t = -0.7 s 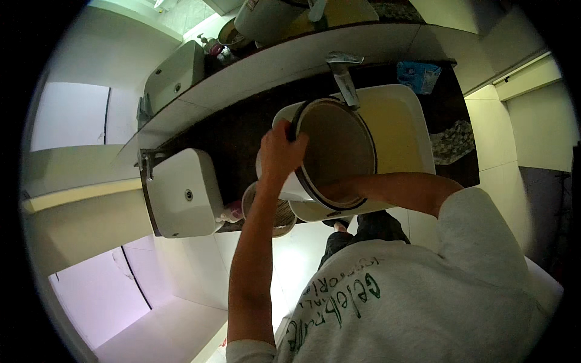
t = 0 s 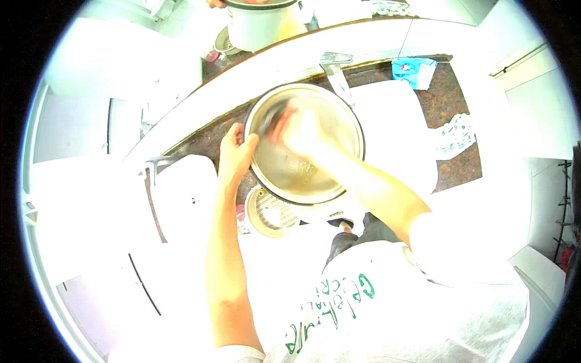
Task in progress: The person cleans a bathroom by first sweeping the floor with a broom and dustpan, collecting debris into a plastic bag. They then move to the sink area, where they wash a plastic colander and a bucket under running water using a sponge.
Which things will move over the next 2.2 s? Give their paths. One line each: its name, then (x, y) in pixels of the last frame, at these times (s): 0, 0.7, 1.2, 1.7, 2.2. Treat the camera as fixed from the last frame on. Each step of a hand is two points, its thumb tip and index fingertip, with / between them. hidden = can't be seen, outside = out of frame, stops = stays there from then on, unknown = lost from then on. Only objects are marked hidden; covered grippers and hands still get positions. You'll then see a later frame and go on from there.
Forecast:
white bucket with black rim: (304, 143) (313, 142) (308, 147) (302, 145) (275, 142)
dark scrubbing sponge: (272, 119) (315, 172) (319, 146) (264, 125) (303, 153)
left hand: (257, 135)/(255, 134) (262, 128)/(261, 144) (251, 140)/(253, 156) (246, 141)/(249, 160) (221, 140)/(222, 158)
right hand: (292, 108)/(273, 114) (307, 181)/(310, 176) (304, 173)/(306, 167) (268, 120)/(261, 124) (308, 169)/(310, 156)

